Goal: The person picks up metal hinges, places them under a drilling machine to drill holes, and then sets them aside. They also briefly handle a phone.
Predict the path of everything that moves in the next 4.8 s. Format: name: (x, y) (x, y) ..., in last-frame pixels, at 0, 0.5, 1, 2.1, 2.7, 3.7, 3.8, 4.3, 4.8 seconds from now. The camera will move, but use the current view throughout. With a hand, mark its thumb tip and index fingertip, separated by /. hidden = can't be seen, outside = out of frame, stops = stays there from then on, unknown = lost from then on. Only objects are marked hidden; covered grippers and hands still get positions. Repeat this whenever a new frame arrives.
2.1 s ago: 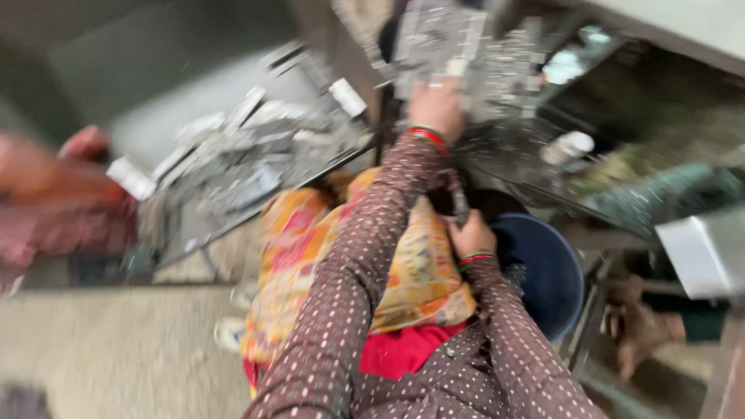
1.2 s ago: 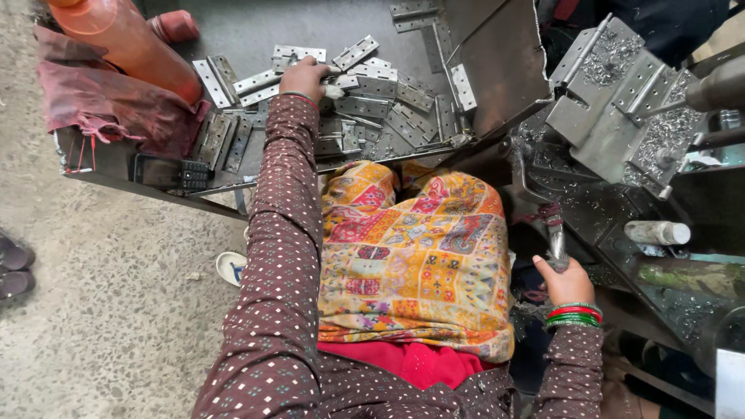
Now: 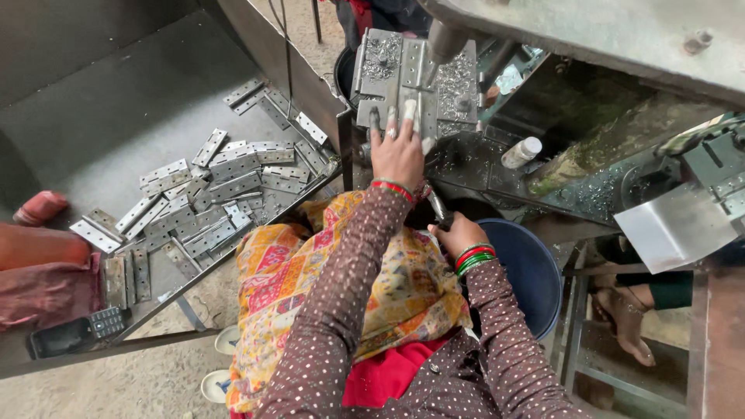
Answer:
drill press feed lever: (436, 206) (434, 214) (432, 217) (427, 221) (431, 218) (435, 204) stops
steel butt hinge: (417, 64) (419, 55) (419, 48) hidden hidden hidden hidden hidden hidden
steel butt hinge: (411, 109) (413, 96) (413, 92) (413, 75) (418, 59) (408, 103) (406, 98) (413, 102) (414, 100)
left hand: (414, 145)/(411, 137) (417, 124)/(411, 118) (411, 127)/(408, 121) (406, 109)/(406, 107) (411, 101)/(410, 103) (416, 120)/(420, 107) (405, 125)/(404, 107) (415, 135)/(410, 131) (418, 136)/(410, 131)
right hand: (430, 227)/(450, 225) (428, 229)/(448, 226) (423, 237)/(442, 234) (418, 235)/(436, 233) (423, 234)/(442, 229) (430, 224)/(449, 229) (427, 225)/(449, 224) (427, 231)/(450, 229) (427, 225)/(449, 223)

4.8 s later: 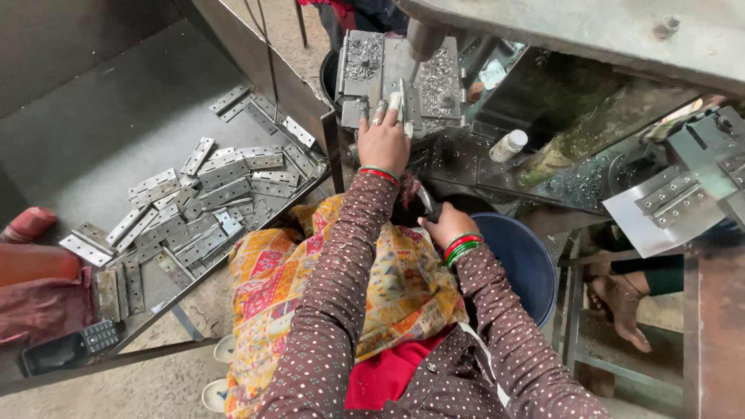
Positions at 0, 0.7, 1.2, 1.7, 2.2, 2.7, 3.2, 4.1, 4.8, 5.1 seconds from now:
steel butt hinge: (398, 99) (395, 96) (398, 90) (400, 81) (402, 73) (398, 69) stops
steel butt hinge: hidden hidden hidden hidden hidden hidden (215, 200) (225, 166) (382, 113) (391, 108)
left hand: (405, 134)/(397, 130) (398, 127)/(395, 123) (396, 118)/(394, 115) (398, 120)/(396, 117) (397, 114)/(396, 115) (399, 123)/(395, 123) (239, 202)/(232, 187) (222, 174)/(222, 168) (387, 139)/(384, 124) (399, 130)/(395, 122)
right hand: (421, 222)/(442, 219) (419, 224)/(441, 219) (424, 225)/(444, 222) (420, 230)/(442, 214) (420, 229)/(439, 218) (420, 234)/(440, 230) (430, 233)/(447, 233) (421, 231)/(436, 232) (421, 228)/(442, 223) (422, 226)/(444, 220)

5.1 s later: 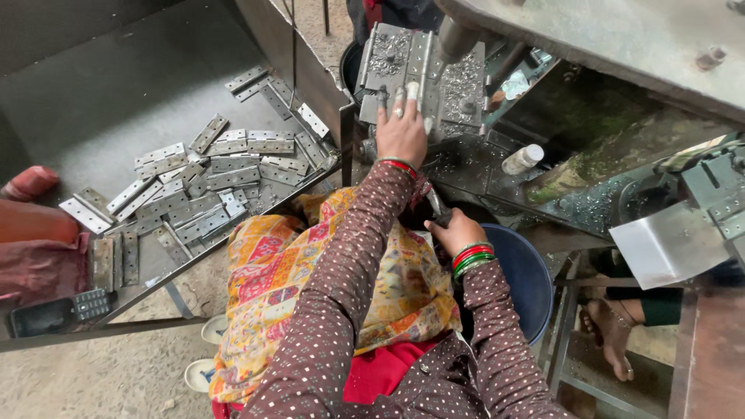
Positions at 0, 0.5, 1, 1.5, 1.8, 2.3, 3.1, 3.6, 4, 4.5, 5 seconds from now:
drill press feed lever: (435, 204) (434, 214) (430, 217) (430, 216) (434, 209) (434, 208) (434, 206) (435, 209) (432, 214) stops
steel butt hinge: (426, 58) (427, 49) (425, 36) hidden hidden hidden hidden hidden hidden hidden hidden
steel butt hinge: (413, 101) (416, 91) (420, 80) (424, 68) (425, 61) (420, 77) (403, 97) (418, 94) (417, 92) (420, 84) (424, 68)
left hand: (419, 124)/(415, 116) (417, 116)/(416, 110) (412, 120)/(411, 118) (415, 109)/(413, 108) (418, 102)/(417, 104) (416, 117)/(414, 117) (415, 121)/(421, 105) (415, 119)/(413, 107) (414, 119)/(412, 109) (413, 116)/(411, 112) (414, 105)/(412, 107)
right hand: (429, 224)/(451, 221) (426, 229)/(447, 224) (423, 230)/(442, 224) (421, 236)/(442, 229) (426, 231)/(447, 229) (428, 226)/(449, 230) (426, 223)/(447, 224) (427, 228)/(449, 229) (424, 230)/(445, 226) (421, 236)/(443, 228) (421, 234)/(439, 233)

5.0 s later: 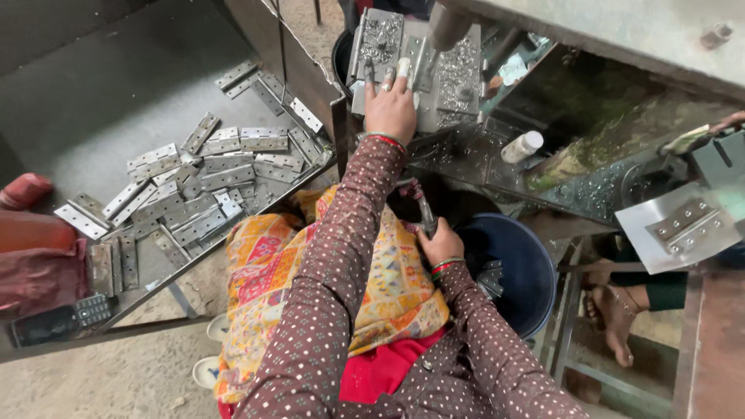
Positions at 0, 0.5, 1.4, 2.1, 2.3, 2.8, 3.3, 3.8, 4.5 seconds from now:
steel butt hinge: (417, 64) (422, 61) (419, 60) (419, 60) (419, 60) (419, 60) (415, 47) (417, 52) (419, 36)
steel butt hinge: (264, 140) (264, 140) (257, 149) (278, 137) (313, 112) (402, 114) (408, 88) (409, 94) (412, 81)
left hand: (407, 101)/(405, 104) (422, 99)/(419, 96) (270, 149)/(267, 145) (263, 148)/(250, 126) (295, 122)/(295, 99) (409, 147)/(403, 127) (409, 112)/(405, 101) (407, 120)/(404, 112) (407, 114)/(404, 112)

